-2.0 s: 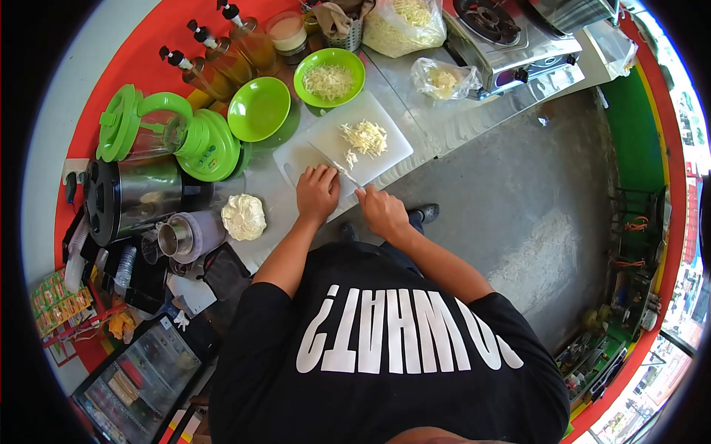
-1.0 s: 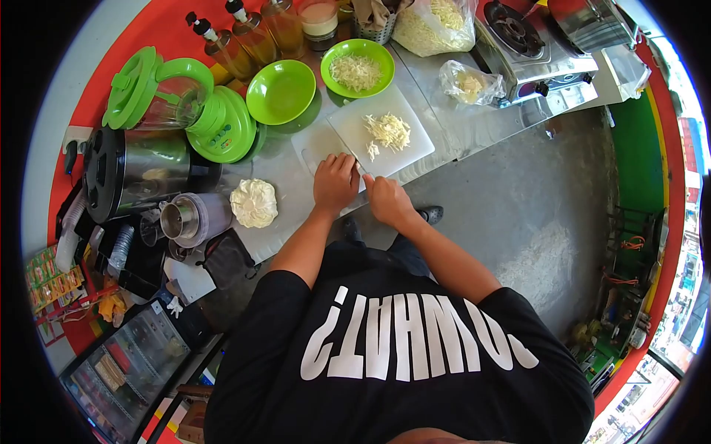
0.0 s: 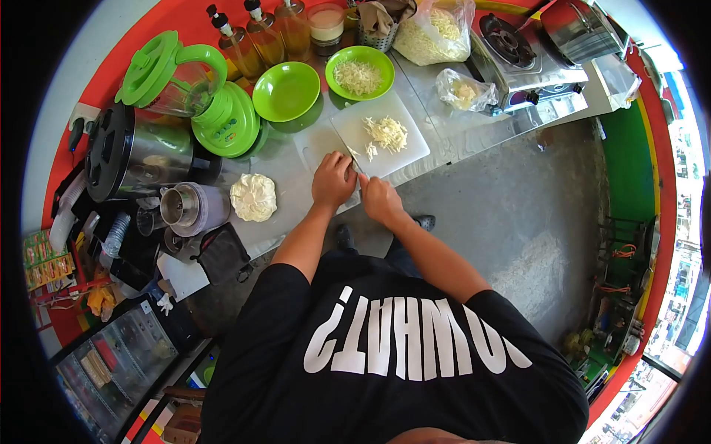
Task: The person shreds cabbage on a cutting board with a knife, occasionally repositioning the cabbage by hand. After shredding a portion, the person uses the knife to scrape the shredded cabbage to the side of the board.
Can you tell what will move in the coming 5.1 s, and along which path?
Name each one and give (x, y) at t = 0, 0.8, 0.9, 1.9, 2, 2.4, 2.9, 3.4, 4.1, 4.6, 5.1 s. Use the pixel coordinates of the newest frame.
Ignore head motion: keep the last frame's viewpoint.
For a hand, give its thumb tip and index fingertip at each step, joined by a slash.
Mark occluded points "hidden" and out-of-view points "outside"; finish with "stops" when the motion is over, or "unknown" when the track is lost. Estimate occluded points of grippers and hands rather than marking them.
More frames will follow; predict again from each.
right hand: (362, 176)/(371, 193) (356, 171)/(365, 189) (359, 176)/(368, 192) (373, 187)/(385, 191) (372, 185)/(386, 189) (364, 177)/(377, 183) (364, 179)/(379, 185) (362, 185)/(377, 188) (361, 185)/(377, 188) (362, 189)/(376, 192) (355, 181)/(371, 183)

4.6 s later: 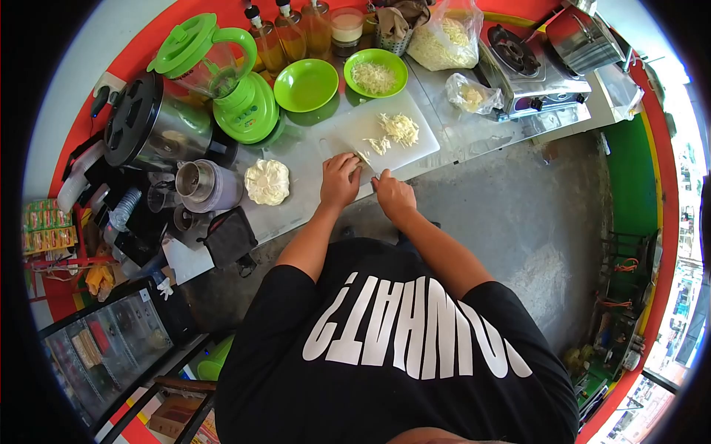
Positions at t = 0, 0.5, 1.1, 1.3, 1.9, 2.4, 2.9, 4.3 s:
kitchen knife: (362, 158) (356, 149) (360, 155) (356, 149) (357, 151) (355, 148) (359, 157) (381, 157)
right hand: (373, 180)/(387, 184) (368, 172)/(382, 174) (370, 180)/(384, 183) (366, 173)/(381, 175) (367, 175)/(382, 176) (365, 174)/(380, 174) (370, 182)/(383, 185) (404, 176)/(414, 171)

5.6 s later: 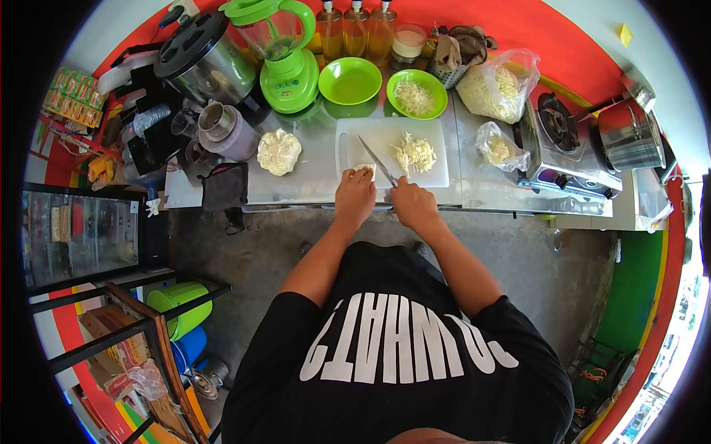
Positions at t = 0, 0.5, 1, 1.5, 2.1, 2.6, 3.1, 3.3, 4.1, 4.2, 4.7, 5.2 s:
kitchen knife: (380, 164) (374, 161) (371, 163) (369, 158) (370, 164) (367, 165) (366, 160) (367, 165) (365, 165) (367, 171) (366, 172) (396, 158)
right hand: (393, 191)/(404, 189) (394, 196)/(398, 186) (387, 200)/(391, 190) (387, 196)/(390, 184) (388, 203)/(391, 192) (383, 199)/(388, 190) (383, 195)/(387, 187) (382, 202)/(386, 192) (382, 204)/(386, 193) (382, 205)/(387, 195) (384, 204)/(387, 196) (403, 196)/(411, 189)

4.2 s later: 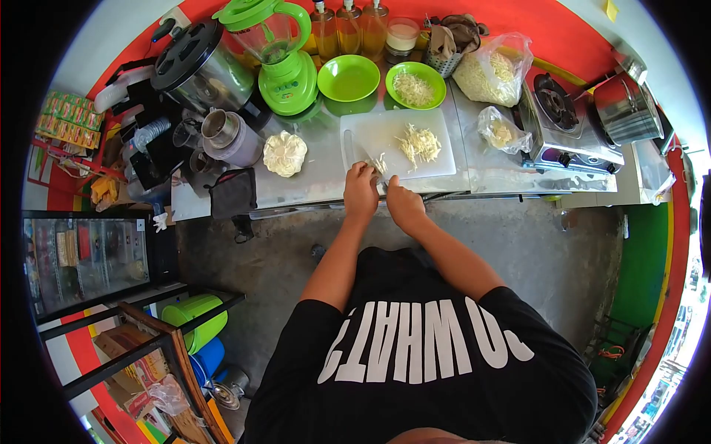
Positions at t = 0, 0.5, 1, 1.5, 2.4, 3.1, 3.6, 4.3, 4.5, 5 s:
kitchen knife: (374, 164) (374, 165) (402, 149) (390, 153) (385, 147) (383, 149) (384, 151) (382, 159) (387, 157) (389, 161)
small cabbage wedge: (369, 170) (368, 170) (369, 164) (379, 160) (379, 160) (375, 159) (375, 160) stops
right hand: (393, 196)/(396, 187) (394, 196)/(397, 187) (413, 186)/(420, 178) (402, 185)/(413, 177) (404, 185)/(408, 168) (401, 187)/(405, 175) (399, 188)/(404, 175) (396, 192)/(402, 178) (409, 195)/(411, 182) (408, 190)/(415, 182)

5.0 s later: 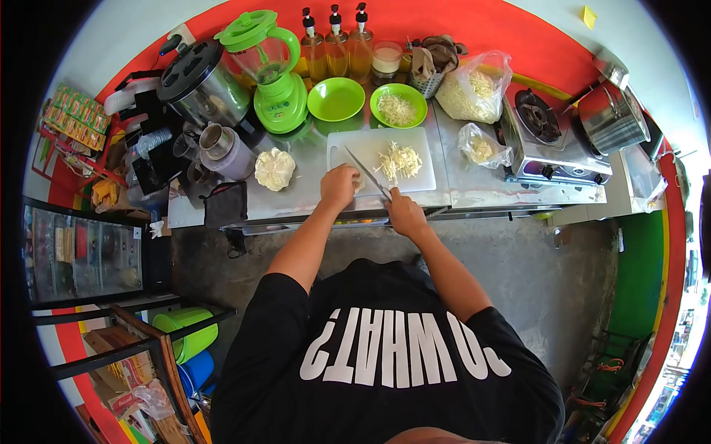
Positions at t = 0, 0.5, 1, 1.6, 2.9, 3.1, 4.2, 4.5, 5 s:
kitchen knife: (371, 176) (368, 179) (366, 177) (361, 173) (358, 171) (359, 174) (385, 170) (365, 175) (366, 186)
right hand: (388, 205)/(396, 197) (381, 206)/(390, 202) (383, 207)/(387, 201) (383, 209)/(385, 197) (376, 203)/(382, 193) (377, 211)/(382, 198) (402, 206)/(407, 199) (380, 204)/(390, 200) (376, 216)/(385, 213)

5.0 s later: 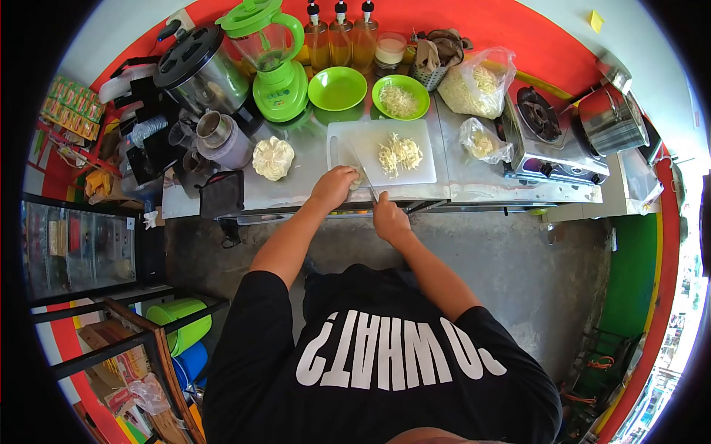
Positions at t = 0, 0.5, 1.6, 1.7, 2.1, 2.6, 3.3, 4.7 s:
kitchen knife: (367, 178) (364, 166) (364, 172) (364, 172) (365, 173) (361, 166) (359, 173) (375, 161)
right hand: (375, 208)/(385, 204) (371, 195)/(383, 199) (370, 200)/(381, 205) (370, 201)/(381, 206) (370, 200)/(381, 206) (366, 194)/(377, 198) (364, 204)/(374, 204) (384, 184)/(391, 194)

